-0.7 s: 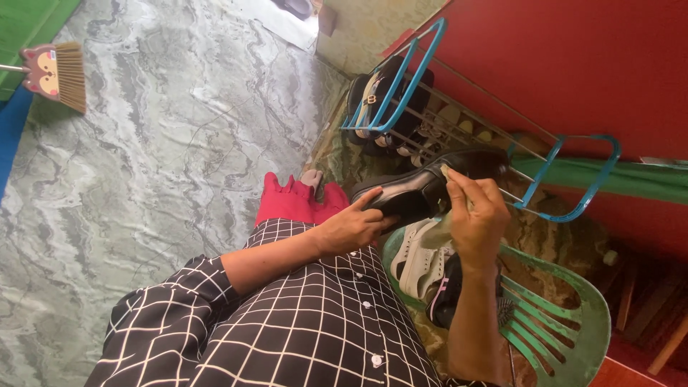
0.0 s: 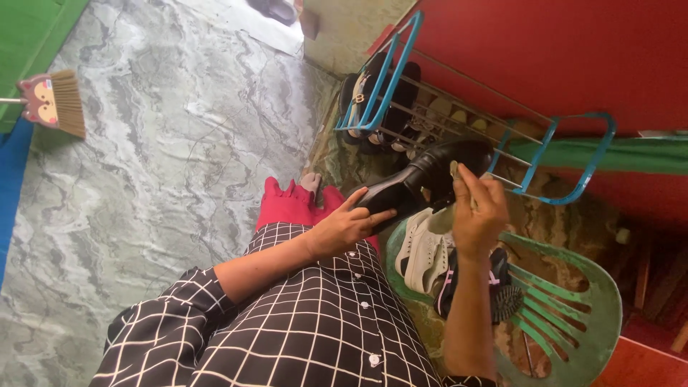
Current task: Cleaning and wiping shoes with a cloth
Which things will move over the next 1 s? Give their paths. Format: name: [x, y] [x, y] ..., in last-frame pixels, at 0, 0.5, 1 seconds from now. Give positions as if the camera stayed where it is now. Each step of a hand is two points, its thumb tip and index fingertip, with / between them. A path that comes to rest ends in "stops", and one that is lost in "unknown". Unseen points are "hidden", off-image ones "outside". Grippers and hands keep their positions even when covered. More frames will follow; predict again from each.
black leather buckle shoe: [421, 181] [411, 191] [362, 205]
beige wiping cloth: [444, 217] [418, 223] [335, 276]
left hand: [369, 231]/[389, 216] [365, 254]/[365, 242] [344, 257]/[345, 239]
right hand: [460, 181]/[466, 171] [421, 216]/[420, 218] [355, 249]/[355, 251]

